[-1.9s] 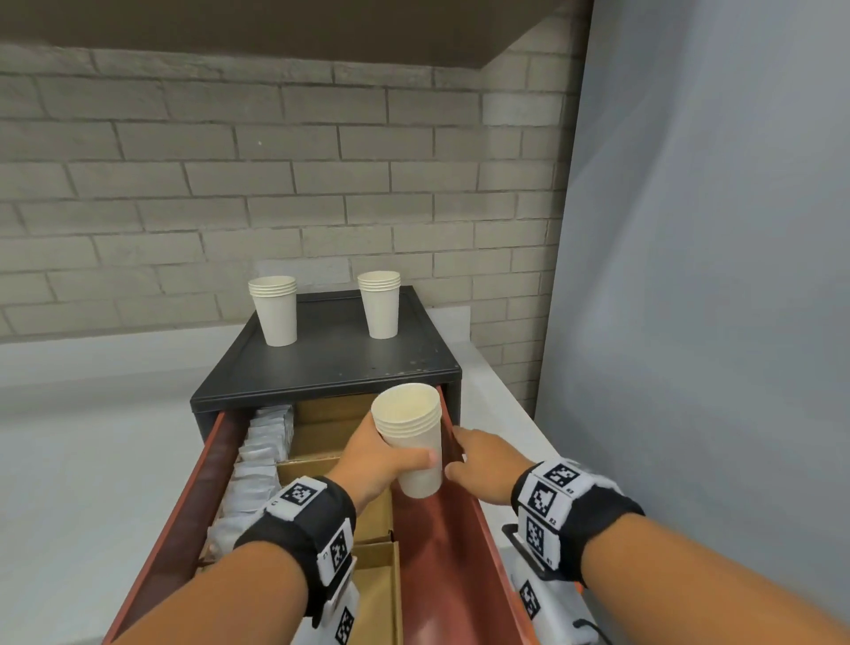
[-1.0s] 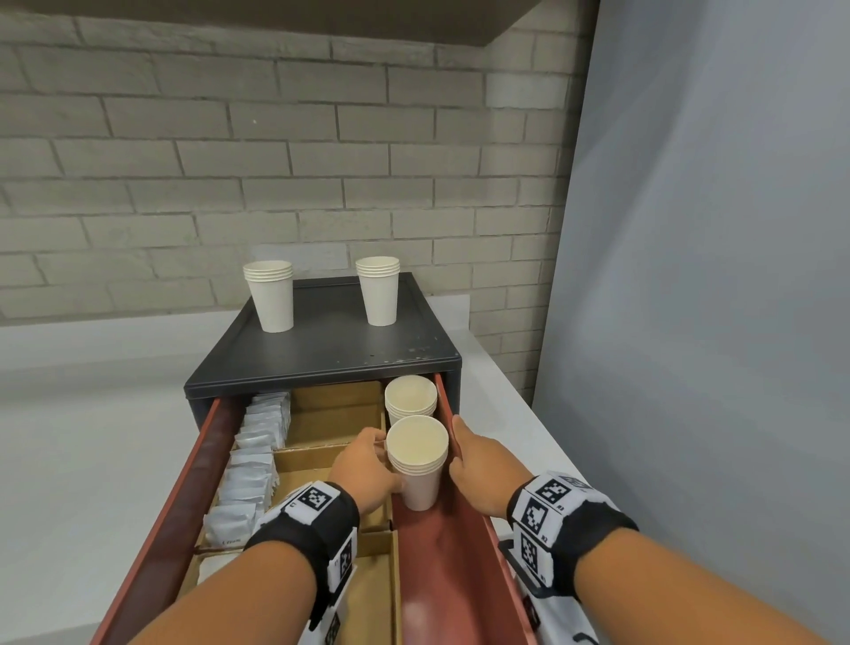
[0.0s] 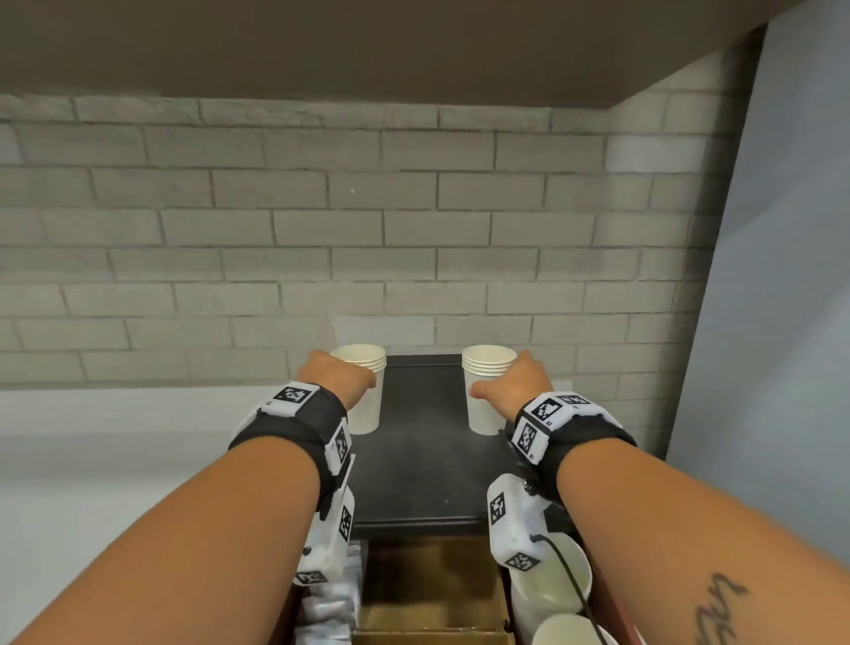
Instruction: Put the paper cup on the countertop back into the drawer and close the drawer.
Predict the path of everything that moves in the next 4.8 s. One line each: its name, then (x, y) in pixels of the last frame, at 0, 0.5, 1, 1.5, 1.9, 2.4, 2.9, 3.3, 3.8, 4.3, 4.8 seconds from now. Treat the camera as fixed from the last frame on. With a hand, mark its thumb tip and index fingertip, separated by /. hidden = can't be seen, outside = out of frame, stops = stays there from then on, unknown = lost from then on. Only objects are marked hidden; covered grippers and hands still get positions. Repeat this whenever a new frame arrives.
stack of white paper cups: (363, 388) (360, 387) (381, 386) (416, 372) (481, 405) outside outside outside outside outside outside
stack of white paper cups: (486, 388) (486, 388) (447, 387) (469, 361) (574, 367) outside outside outside outside outside outside
left hand: (377, 382)/(340, 372) (376, 397)/(335, 387) (398, 399)/(371, 375) (436, 377)/(439, 355) (510, 379)/(498, 352) outside outside outside outside outside outside
right hand: (468, 394)/(508, 367) (446, 393)/(491, 375) (424, 396)/(448, 375) (443, 369)/(443, 342) (543, 377)/(544, 335) outside/(743, 559) outside/(751, 609) outside/(696, 585) outside/(687, 577) outside/(688, 593) outside/(692, 627)

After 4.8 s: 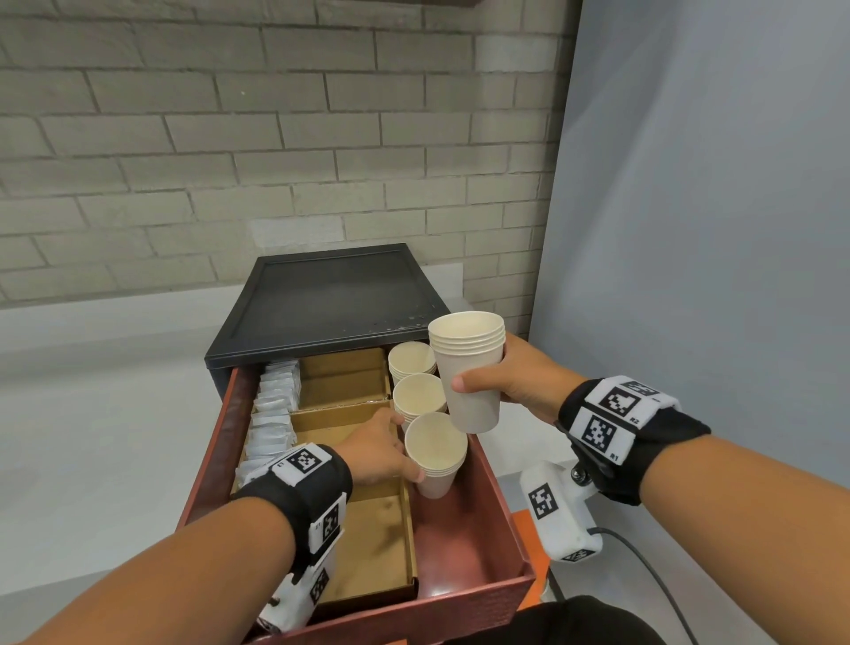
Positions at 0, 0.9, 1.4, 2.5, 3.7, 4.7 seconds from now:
stack of white paper cups: (469, 371) (461, 384) (455, 468) (461, 529) (460, 542) (460, 542)
left hand: (424, 480)/(409, 427) (450, 409)/(438, 367) (465, 521)/(486, 447) (456, 578)/(474, 507) (426, 508)/(436, 514) (377, 450)/(362, 447)
right hand: (446, 383)/(444, 338) (439, 397)/(437, 350) (499, 472)/(487, 456) (502, 495)/(480, 468) (499, 526)/(486, 481) (489, 424)/(476, 394)

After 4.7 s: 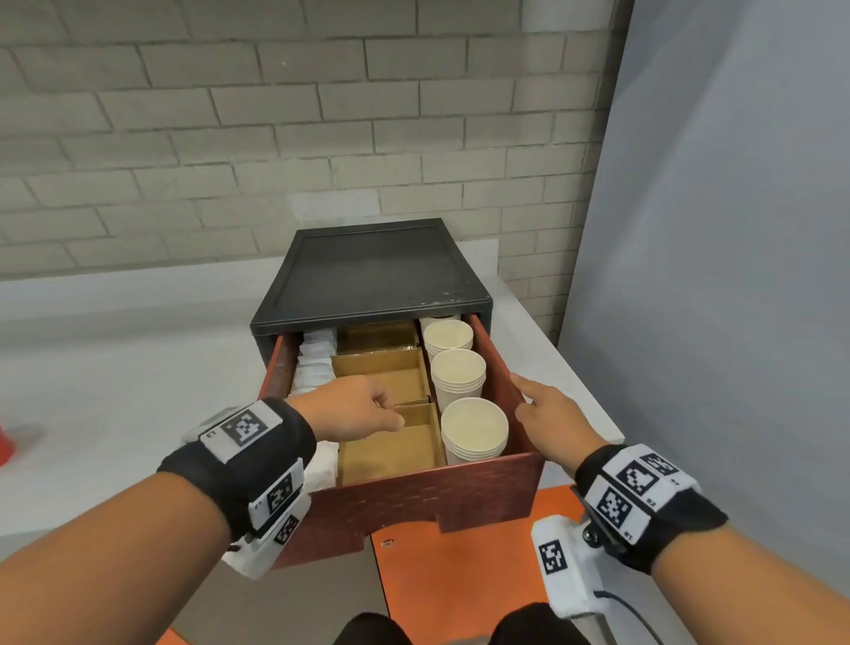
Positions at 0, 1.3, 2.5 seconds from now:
red-brown drawer: (394, 435) (377, 378) (380, 346)
left hand: (409, 417)/(395, 414) (362, 387)/(315, 313) (356, 360)/(328, 307)
right hand: (519, 400)/(507, 370) (405, 367)/(417, 305) (407, 340)/(423, 315)

